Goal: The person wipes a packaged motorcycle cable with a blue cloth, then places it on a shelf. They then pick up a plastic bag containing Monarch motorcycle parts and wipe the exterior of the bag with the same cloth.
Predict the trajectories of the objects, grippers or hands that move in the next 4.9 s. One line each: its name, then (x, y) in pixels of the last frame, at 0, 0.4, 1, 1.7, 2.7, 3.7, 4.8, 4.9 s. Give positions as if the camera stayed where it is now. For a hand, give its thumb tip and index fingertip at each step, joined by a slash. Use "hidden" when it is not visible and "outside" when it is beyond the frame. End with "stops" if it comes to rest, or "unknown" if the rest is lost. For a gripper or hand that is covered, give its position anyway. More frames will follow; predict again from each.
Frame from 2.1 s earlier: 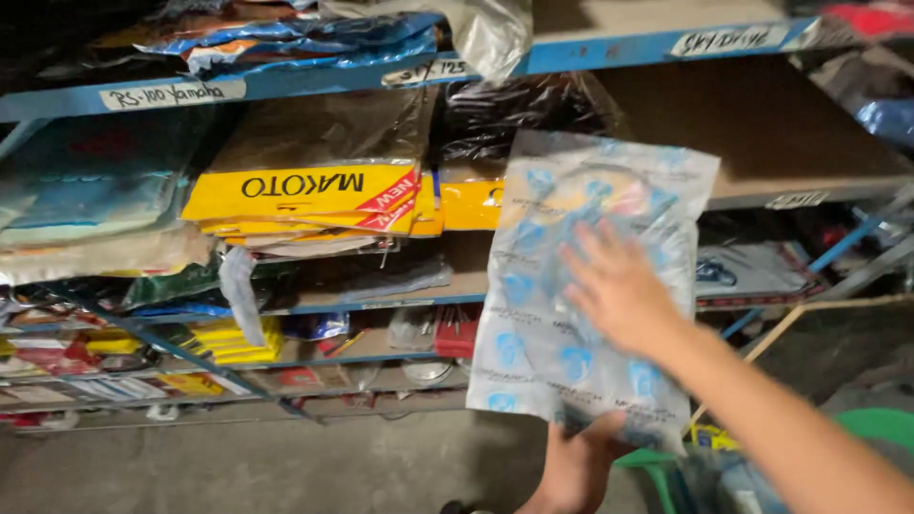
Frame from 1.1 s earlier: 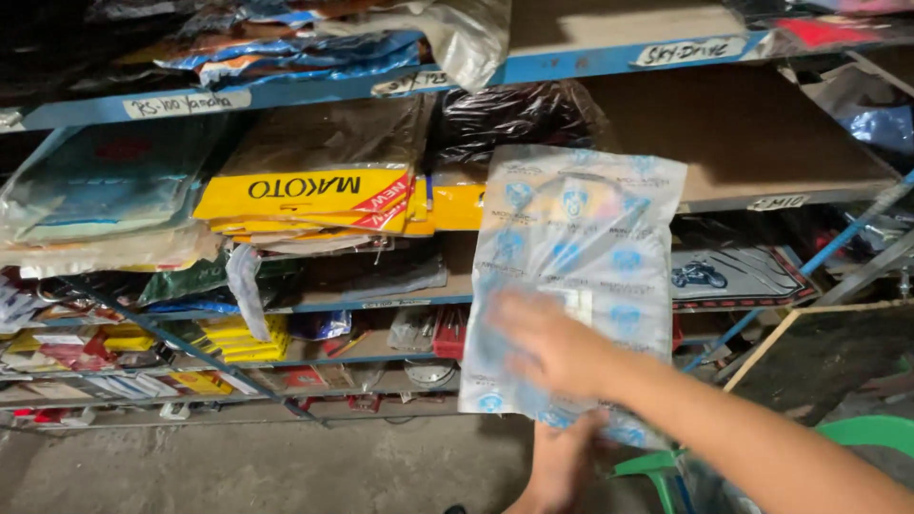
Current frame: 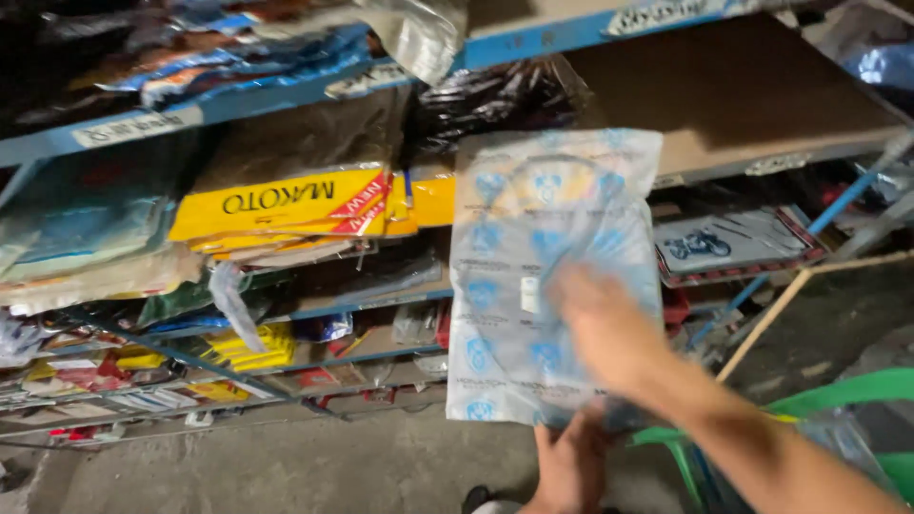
translucent Monarch cable bag: (556, 278) (546, 282) (552, 274) (546, 288) (532, 284) (523, 267) (524, 286) (524, 288)
blue cloth: (593, 271) (595, 266) (529, 339) (495, 194) (597, 232) (577, 356) (572, 176) (538, 192)
left hand: (592, 412)/(586, 399) (585, 410)/(577, 380) (575, 406)/(577, 389) (576, 416)/(579, 415) (565, 412)/(540, 370) (539, 400)/(528, 385) (546, 411)/(530, 373) (546, 412)/(532, 378)
right hand: (587, 321)/(560, 291) (592, 315)/(560, 278) (542, 358)/(504, 318) (489, 234)/(470, 199) (615, 251)/(598, 228) (592, 368)/(565, 347) (575, 192)/(554, 175) (543, 214)/(518, 201)

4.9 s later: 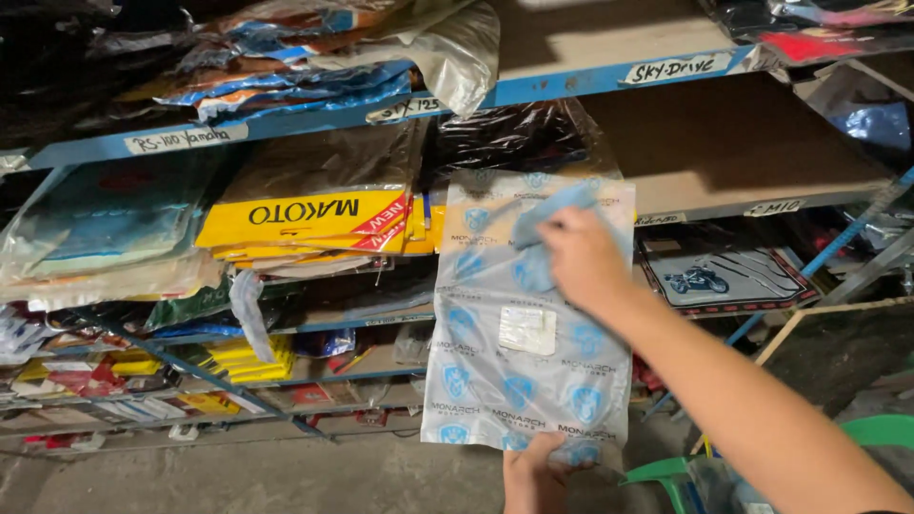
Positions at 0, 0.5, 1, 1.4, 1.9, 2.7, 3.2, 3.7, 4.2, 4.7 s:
translucent Monarch cable bag: (533, 314) (546, 303) (532, 304) (529, 303) (537, 298) (536, 309) (538, 302) (538, 295) (538, 301) (552, 312)
blue cloth: (551, 223) (482, 308) (509, 382) (550, 311) (540, 309) (529, 348) (560, 288) (520, 341) (466, 395) (525, 204)
left hand: (552, 439)/(538, 405) (563, 437)/(562, 431) (551, 430)/(556, 417) (552, 426)/(563, 438) (563, 424)/(572, 408) (570, 434)/(567, 398) (564, 432)/(569, 405) (563, 441)/(575, 414) (562, 423)/(570, 423) (585, 446)/(571, 401)
right hand: (556, 244)/(532, 230) (503, 329)/(477, 332) (524, 377)/(500, 377) (564, 306)/(544, 292) (549, 314)/(530, 303) (548, 362)/(535, 357) (564, 293)/(558, 289) (537, 352)/(531, 348) (471, 395)/(459, 390) (531, 218)/(522, 196)

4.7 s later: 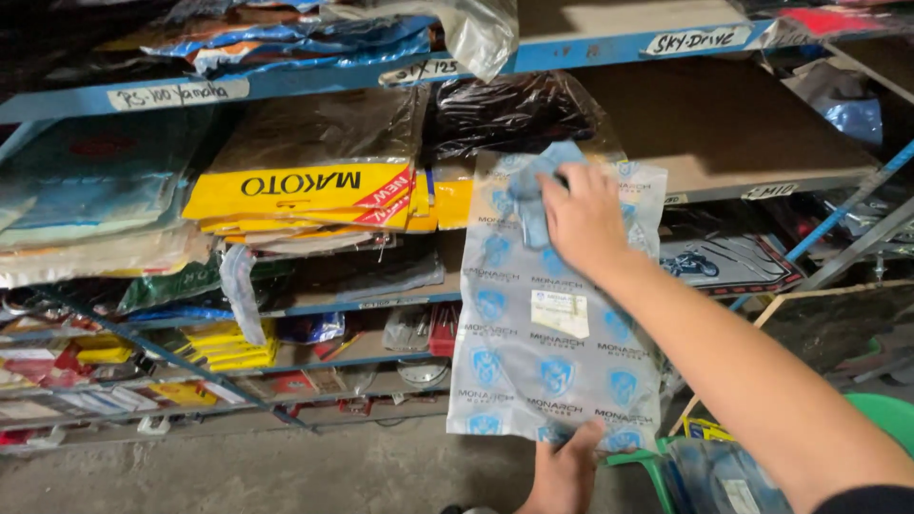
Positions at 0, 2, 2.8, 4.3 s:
blue cloth: (540, 186) (565, 382) (627, 289) (598, 245)
right hand: (545, 200)/(537, 178) (588, 372)/(576, 316) (610, 340)/(592, 297) (595, 277)/(589, 256)

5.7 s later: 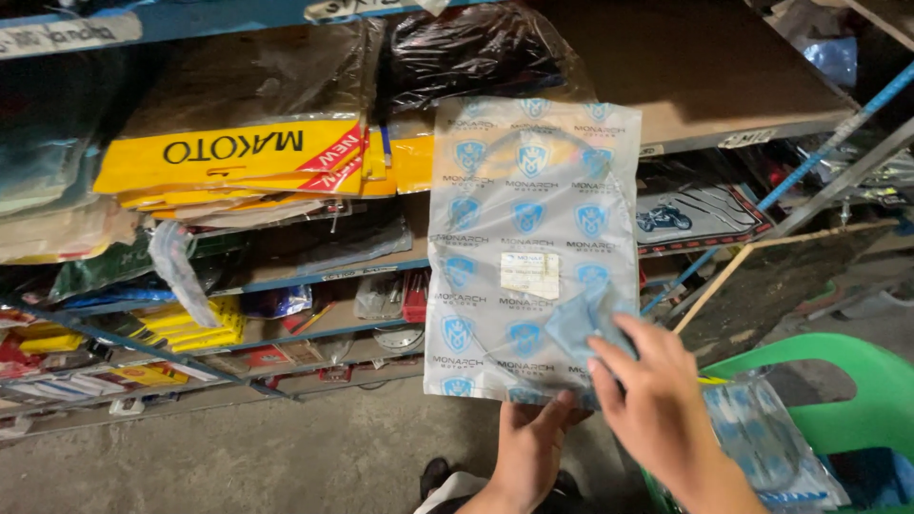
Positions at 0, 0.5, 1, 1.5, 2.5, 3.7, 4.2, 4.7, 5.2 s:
translucent Monarch cable bag: (531, 254) (533, 246) (529, 233) (528, 230) (513, 208) (529, 239) (553, 261) (553, 273) (564, 275)
blue cloth: (586, 326) (615, 320) (592, 332) (537, 327) (456, 275) (443, 243) (534, 206) (485, 197) (597, 142)
left hand: (564, 398)/(566, 374) (554, 391)/(553, 369) (511, 365)/(563, 352) (502, 359)/(550, 348) (510, 357)/(526, 331) (533, 366)/(532, 333) (553, 388)/(552, 350) (571, 397)/(574, 375) (580, 397)/(576, 368)
right hand: (592, 370)/(591, 344) (622, 362)/(618, 338) (603, 375)/(596, 352) (547, 368)/(547, 346) (454, 289)/(462, 271) (455, 254)/(460, 250) (554, 238)/(518, 199) (493, 222)/(467, 179) (600, 184)/(596, 135)

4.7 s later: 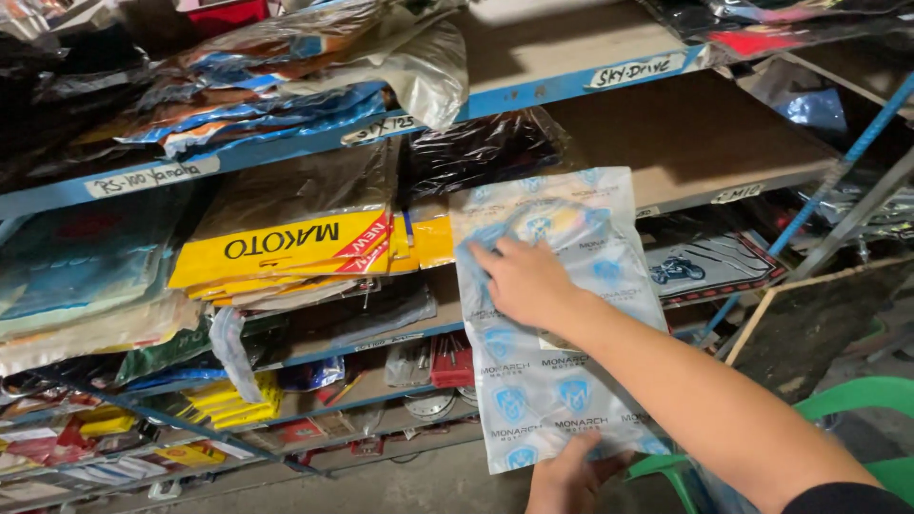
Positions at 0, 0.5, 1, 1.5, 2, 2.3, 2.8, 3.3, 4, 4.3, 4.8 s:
translucent Monarch cable bag: (560, 317) (570, 318) (542, 311) stops
blue cloth: (488, 254) (582, 198) (530, 382) (512, 371) (558, 343) (525, 373) (541, 374) (540, 366) (551, 343) (535, 373) (529, 360)
left hand: (590, 437)/(592, 415) (598, 435)/(592, 408) (572, 437)/(570, 411) (582, 440)/(564, 396) (573, 442)/(562, 408) (574, 450)/(572, 462) (571, 447)/(565, 423) (570, 444)/(553, 414) (574, 446)/(565, 420) stops
right hand: (498, 275)/(471, 241) (589, 234)/(580, 193) (564, 395)/(516, 366) (537, 396)/(503, 363) (568, 369)/(550, 336) (548, 385)/(529, 383) (562, 388)/(556, 405) (562, 386)/(561, 397) (571, 368)/(560, 356) (556, 397)/(537, 382) (550, 388)/(526, 368)

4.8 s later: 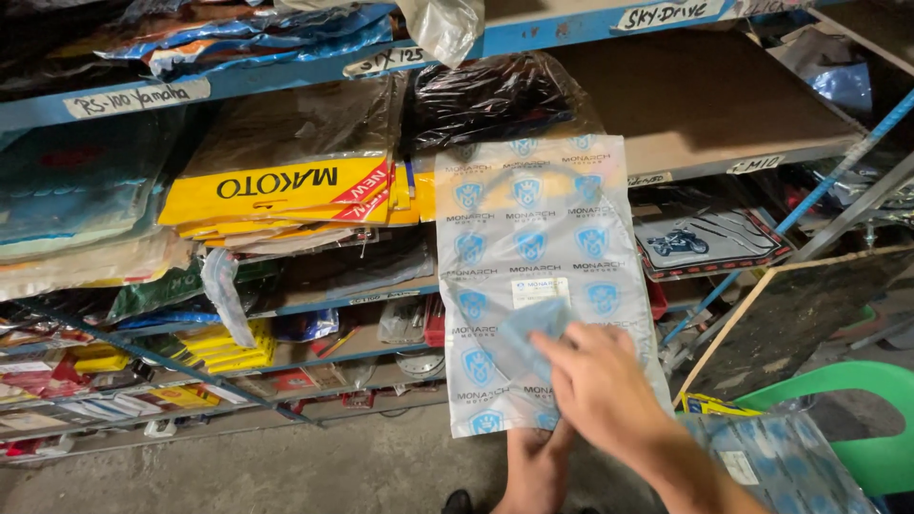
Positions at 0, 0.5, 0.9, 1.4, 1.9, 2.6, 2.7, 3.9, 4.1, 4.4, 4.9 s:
blue cloth: (531, 331) (559, 303) (528, 327) (512, 337) (526, 318) (593, 289) (587, 276) (540, 221) (537, 213) (496, 323) (599, 304)
left hand: (574, 425)/(564, 393) (573, 420)/(562, 389) (573, 424)/(564, 400) (577, 418)/(568, 386) (569, 407)/(569, 383) (562, 398)/(558, 378) (565, 401)/(563, 380) (570, 403)/(558, 378) (579, 407)/(558, 382) (564, 399)/(551, 369) (563, 392)/(559, 373)
right hand: (551, 361)/(527, 339) (575, 338)/(555, 309) (547, 353)/(519, 324) (539, 360)/(507, 337) (540, 344)/(526, 320) (611, 313)/(601, 293) (593, 305)/(571, 273) (557, 256)/(533, 230) (547, 246)/(531, 214) (517, 342)/(486, 323) (604, 335)/(601, 307)

